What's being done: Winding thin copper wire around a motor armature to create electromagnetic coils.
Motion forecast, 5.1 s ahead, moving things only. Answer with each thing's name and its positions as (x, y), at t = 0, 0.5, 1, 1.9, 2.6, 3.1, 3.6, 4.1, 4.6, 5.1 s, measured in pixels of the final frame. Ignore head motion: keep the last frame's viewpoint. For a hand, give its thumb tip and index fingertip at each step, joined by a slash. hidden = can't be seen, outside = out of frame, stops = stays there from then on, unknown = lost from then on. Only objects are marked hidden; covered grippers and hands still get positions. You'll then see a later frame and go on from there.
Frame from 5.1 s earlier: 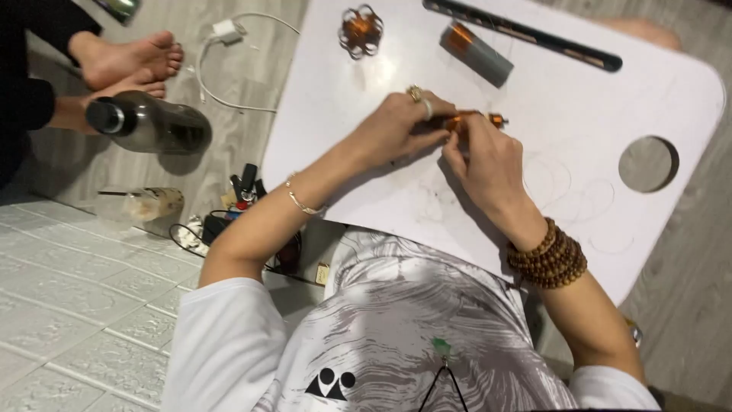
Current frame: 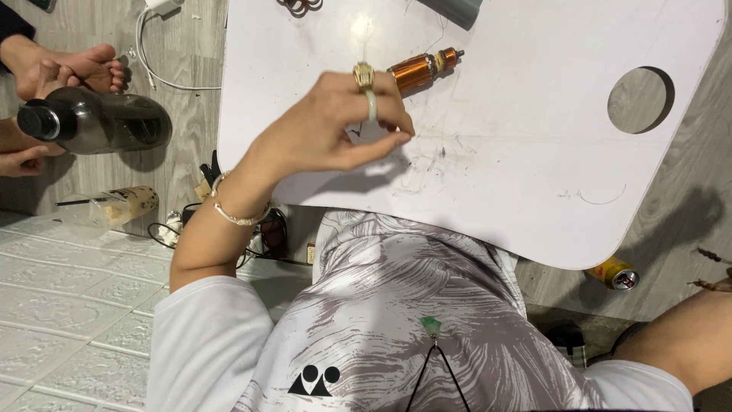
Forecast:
thin copper wire: (503, 137) (514, 161) (491, 111) (483, 190) (559, 102) (501, 89) (453, 84) (445, 88) (446, 89) (446, 94)
left hand: (401, 141)/(404, 137) (390, 159)/(387, 159) (389, 139)/(396, 142) (467, 190)/(474, 193) (401, 123)/(383, 64) (388, 91)/(396, 53) (394, 89)/(403, 53) stops

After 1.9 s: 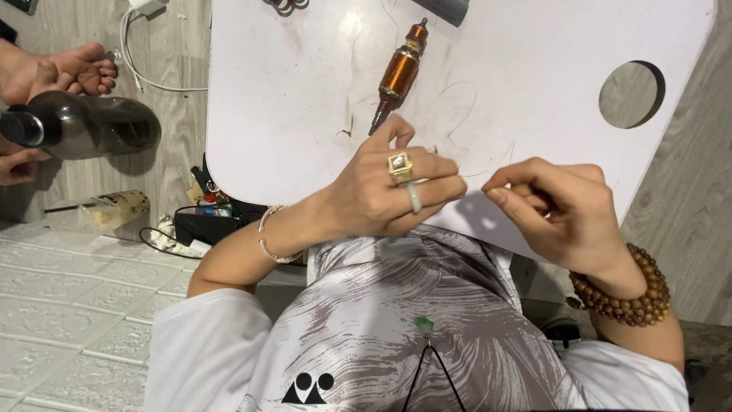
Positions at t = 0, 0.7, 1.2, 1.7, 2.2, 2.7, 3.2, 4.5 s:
thin copper wire: (474, 190) (548, 98) (491, 86) (442, 82) (435, 86) stops
left hand: (457, 190)/(464, 193) (392, 123)/(371, 64) (377, 91)/(384, 53) (383, 89)/(390, 53) stops
right hand: (489, 197)/(490, 193) (669, 99)/(661, 92) (506, 81)/(504, 80) (449, 80)/(452, 77) (439, 85)/(441, 77) (445, 79)/(445, 77) (451, 77)/(450, 58) (448, 81)/(447, 71)

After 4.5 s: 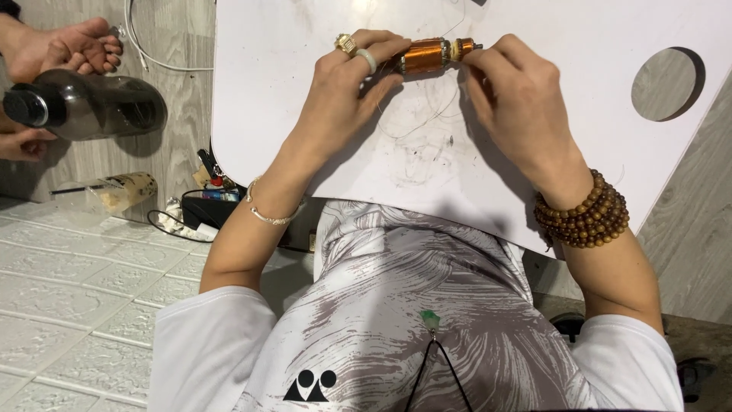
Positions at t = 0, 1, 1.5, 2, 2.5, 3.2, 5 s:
thin copper wire: (453, 80) (450, 79) (496, 71) (510, 74) (494, 90) (498, 82) hidden
left hand: (401, 80)/(409, 43) (396, 71)/(396, 53) (371, 65)/(368, 63) (328, 71)/(328, 71) (292, 64)/(293, 68) (217, 46)/(212, 40) unknown
right hand: (466, 70)/(466, 59) (460, 68)/(460, 60) (528, 58)/(531, 39) (564, 108)/(569, 86) (565, 123)/(569, 95) (564, 100)/(551, 78) (387, 125)/(384, 94)

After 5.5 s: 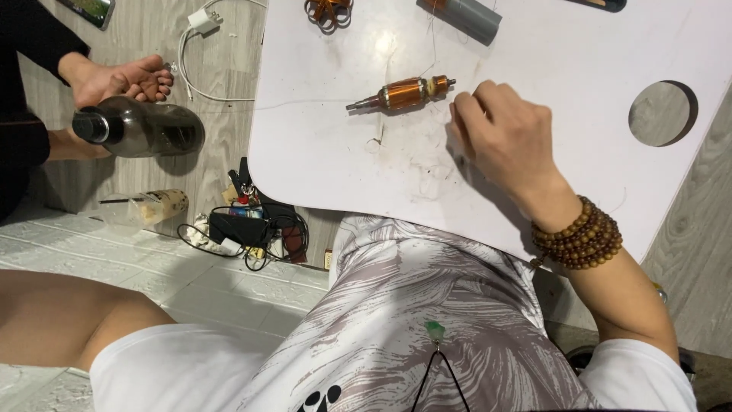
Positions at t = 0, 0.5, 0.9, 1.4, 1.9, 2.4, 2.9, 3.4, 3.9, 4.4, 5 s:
copper-wound motor armature: (404, 94) (404, 94) (404, 94) (400, 89) (389, 41) (420, 60) (431, 69) (435, 71) (441, 84) (447, 91) (393, 64)
thin copper wire: hidden (299, 146) (323, 251) (339, 318) (458, 138) (499, 142) (538, 165) (479, 127) (488, 125) (488, 132) (494, 135)
right hand: (458, 101)/(466, 110) (418, 105)/(417, 79) (345, 230)/(327, 215) (351, 298)/(334, 266) (488, 188)/(469, 191) (458, 181)/(451, 143) (446, 150)/(458, 178) (446, 164)/(455, 190) (457, 164)/(460, 187) (462, 170)/(465, 194) (617, 148)/(589, 177)

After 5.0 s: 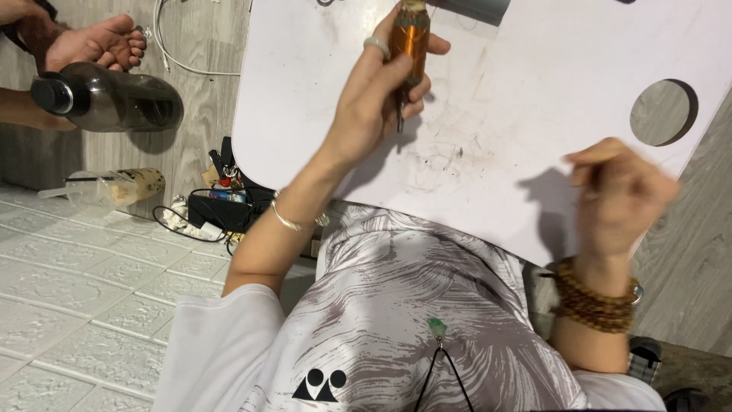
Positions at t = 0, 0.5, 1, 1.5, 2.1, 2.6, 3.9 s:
copper-wound motor armature: (409, 46) (479, 54) (476, 47) (458, 67) (462, 96) (470, 89) (472, 93)
thin copper wire: (503, 132) (516, 161) (555, 155) (498, 114) (560, 113) (582, 124) (606, 92)
left hand: (407, 64)/outside (472, 50)/(490, 33) (466, 52)/(487, 39) (453, 73)/(468, 46) (454, 107)/(467, 69) (464, 95)/(460, 65) (504, 71)/(491, 80)
right hand: (628, 156)/(594, 183) (570, 213)/(556, 229) (364, 207)/(360, 178) (523, 131)/(520, 135) (698, 107)/(699, 107) (711, 139)/(709, 134) unknown

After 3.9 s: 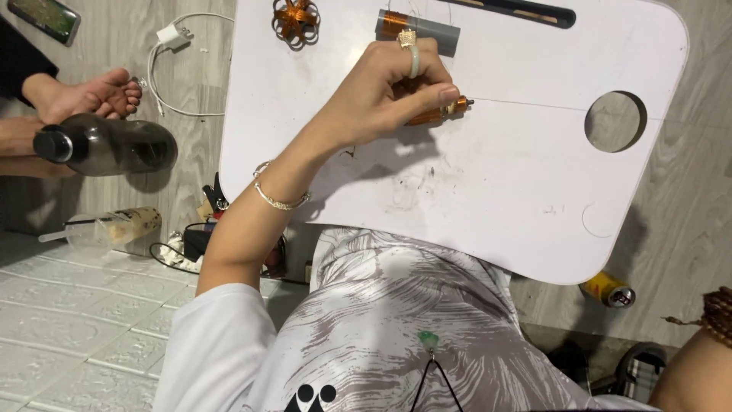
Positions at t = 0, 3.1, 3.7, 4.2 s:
thin copper wire: (549, 106) (502, 91) (547, 116) (532, 94)

